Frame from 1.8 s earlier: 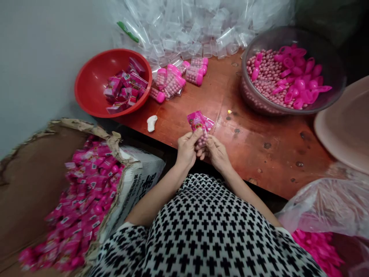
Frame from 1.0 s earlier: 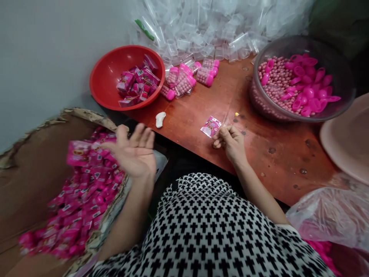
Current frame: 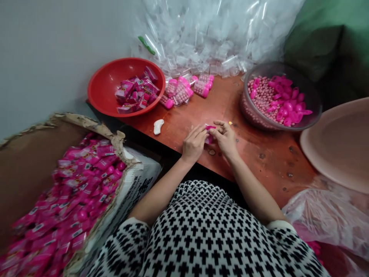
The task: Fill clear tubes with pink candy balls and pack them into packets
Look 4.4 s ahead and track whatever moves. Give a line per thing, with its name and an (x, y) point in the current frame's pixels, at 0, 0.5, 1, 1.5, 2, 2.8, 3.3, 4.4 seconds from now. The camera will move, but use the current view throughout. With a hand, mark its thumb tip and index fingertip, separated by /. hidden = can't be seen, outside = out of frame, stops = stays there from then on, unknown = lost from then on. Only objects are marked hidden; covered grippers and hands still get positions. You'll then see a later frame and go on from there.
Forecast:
pink printed packet sleeve: (209, 132) (189, 131) (170, 127) (164, 135) (172, 127) (177, 122) (184, 119) hidden
candy tube with pink cap: (201, 89) (201, 89) (207, 104) (201, 107) (192, 135) (192, 137) (193, 136) hidden
left hand: (207, 134)/(208, 130) (195, 132)/(193, 138) (172, 126)/(177, 135) (171, 129)/(170, 132) (175, 124)/(176, 127) (187, 126)/(185, 135) (194, 129)/(192, 136) (158, 127)/(150, 120)
right hand: (209, 128)/(214, 123) (200, 101)/(201, 101) (204, 106)/(203, 109) (198, 111)/(205, 110) (187, 136)/(192, 138) (186, 137)/(191, 139) (189, 137)/(194, 140) (201, 134)/(206, 139)

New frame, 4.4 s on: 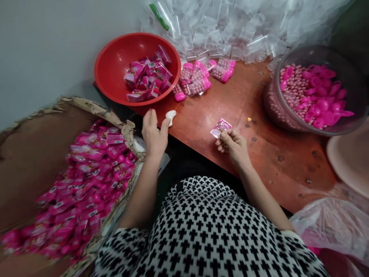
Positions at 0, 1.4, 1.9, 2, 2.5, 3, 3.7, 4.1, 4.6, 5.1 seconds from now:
pink printed packet sleeve: (221, 129) (208, 129) (189, 129) (188, 123) (193, 120) (205, 117) (209, 116) (203, 114) (133, 117) hidden
candy tube with pink cap: hidden hidden (206, 83) (207, 89) (207, 134) (214, 133) (215, 133) (211, 130) (138, 119) hidden
pink printed packet sleeve: hidden hidden (222, 127) (222, 127) (222, 127) (222, 127) (222, 127) (222, 127) (222, 127) (204, 126)
left hand: (172, 119)/(163, 110) (211, 127)/(210, 131) (189, 119)/(188, 127) (187, 118)/(187, 124) (192, 117)/(191, 122) (214, 122)/(208, 124) (218, 125)/(216, 130) (211, 121)/(209, 127) (138, 122)/(163, 120) (205, 133)/(207, 124)
right hand: (221, 132)/(223, 137) (207, 120)/(210, 115) (197, 89)/(209, 81) (205, 95)/(209, 84) (200, 141)/(215, 129) (207, 138)/(220, 122) (209, 138)/(221, 117) (212, 138)/(220, 124) (227, 129)/(231, 127) (212, 129)/(207, 122)

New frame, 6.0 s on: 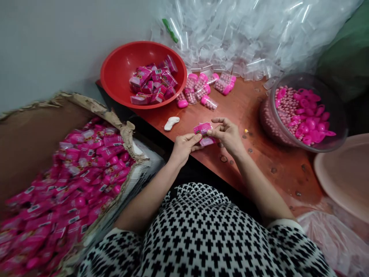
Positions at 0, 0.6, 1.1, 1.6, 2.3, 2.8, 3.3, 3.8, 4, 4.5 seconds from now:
pink printed packet sleeve: (205, 134) (194, 131) (197, 131) (200, 134) (194, 133) (203, 132) (208, 129) (208, 132) (207, 132) (205, 135)
candy tube with pink cap: (209, 103) (208, 102) (213, 120) (215, 124) (210, 150) (210, 146) (213, 145) (212, 145) (212, 145) (209, 145)
left hand: (205, 134)/(204, 138) (195, 127)/(192, 133) (200, 130)/(194, 136) (202, 129)/(200, 133) (197, 126)/(195, 132) (210, 133)/(205, 137) (217, 140)/(213, 147) (217, 140)/(212, 147) (215, 140)/(211, 145) (216, 151)/(212, 156)
right hand: (205, 130)/(213, 122) (208, 107)/(212, 103) (203, 127)/(209, 123) (202, 132)/(213, 132) (205, 152)/(209, 155) (206, 147)/(208, 151) (208, 146)/(209, 150) (208, 145)/(211, 151) (210, 147)/(210, 148) (207, 148)/(215, 144)

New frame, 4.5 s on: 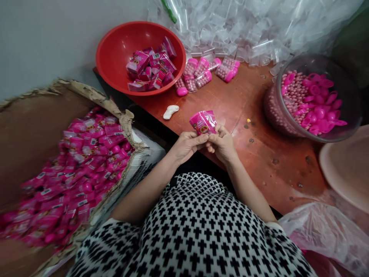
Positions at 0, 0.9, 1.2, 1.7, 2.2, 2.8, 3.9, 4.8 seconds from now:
pink printed packet sleeve: hidden (209, 119) (208, 117) (188, 123) (183, 121) (186, 115) (197, 111) (206, 108)
candy tube with pink cap: (181, 88) (181, 88) (181, 88) (180, 89) (189, 103) (203, 126) (209, 127) (211, 127)
left hand: (214, 138)/(210, 144) (212, 124)/(216, 123) (210, 121)/(206, 113) (190, 120)/(186, 129) (179, 120)/(180, 124) (186, 113)/(187, 118) (207, 115)/(202, 124) (218, 121)/(211, 128)
right hand: (205, 135)/(214, 133) (224, 118)/(227, 122) (211, 115)/(216, 109) (184, 89)/(178, 89) unknown

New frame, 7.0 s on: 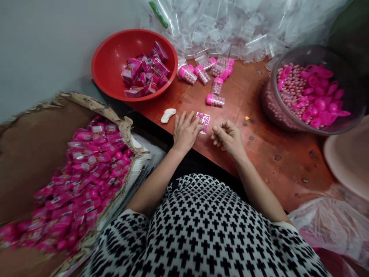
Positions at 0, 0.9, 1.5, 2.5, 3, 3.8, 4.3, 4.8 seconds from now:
pink printed packet sleeve: (202, 122) (200, 128) (190, 123) (200, 113) (204, 112) (202, 114) (144, 115) hidden
candy tube with pink cap: (215, 100) (215, 100) (207, 124) (208, 131) (208, 131) (207, 131) (152, 116) hidden
left hand: (205, 127)/(203, 120) (202, 126)/(199, 129) (183, 113)/(183, 119) (210, 120)/(206, 127) (215, 123)/(209, 130) (210, 124)/(207, 130) (153, 124)/(168, 124) (203, 126)/(203, 120)
right hand: (213, 124)/(217, 130) (202, 115)/(206, 112) (207, 126)/(209, 131) (207, 133)/(206, 138) (208, 131)/(206, 136) (212, 134)/(211, 133) (208, 129)/(210, 132) (213, 127)/(215, 133)

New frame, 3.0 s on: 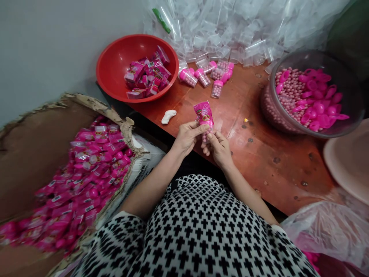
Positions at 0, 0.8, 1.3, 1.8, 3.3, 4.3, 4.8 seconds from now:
pink printed packet sleeve: (203, 114) (201, 116) (145, 116) hidden hidden hidden hidden
candy tube with pink cap: (207, 133) (205, 132) (152, 118) hidden hidden hidden hidden
pink printed packet sleeve: (200, 125) (200, 125) (200, 125) (202, 124) (184, 122) (193, 124) (194, 118)
candy tube with pink cap: (217, 88) (217, 88) (217, 88) (217, 88) (212, 91) (209, 134) (207, 133)
left hand: (213, 125)/(208, 131) (209, 126)/(206, 132) (153, 126)/(168, 125) (202, 128)/(203, 122) (183, 119)/(183, 121) (188, 116)/(189, 120) (197, 115)/(195, 121)
right hand: (207, 133)/(205, 138) (210, 136)/(210, 135) (206, 131)/(209, 134) (212, 129)/(214, 135) (208, 94)/(213, 97) (208, 137)/(213, 139) (205, 137)/(211, 138)

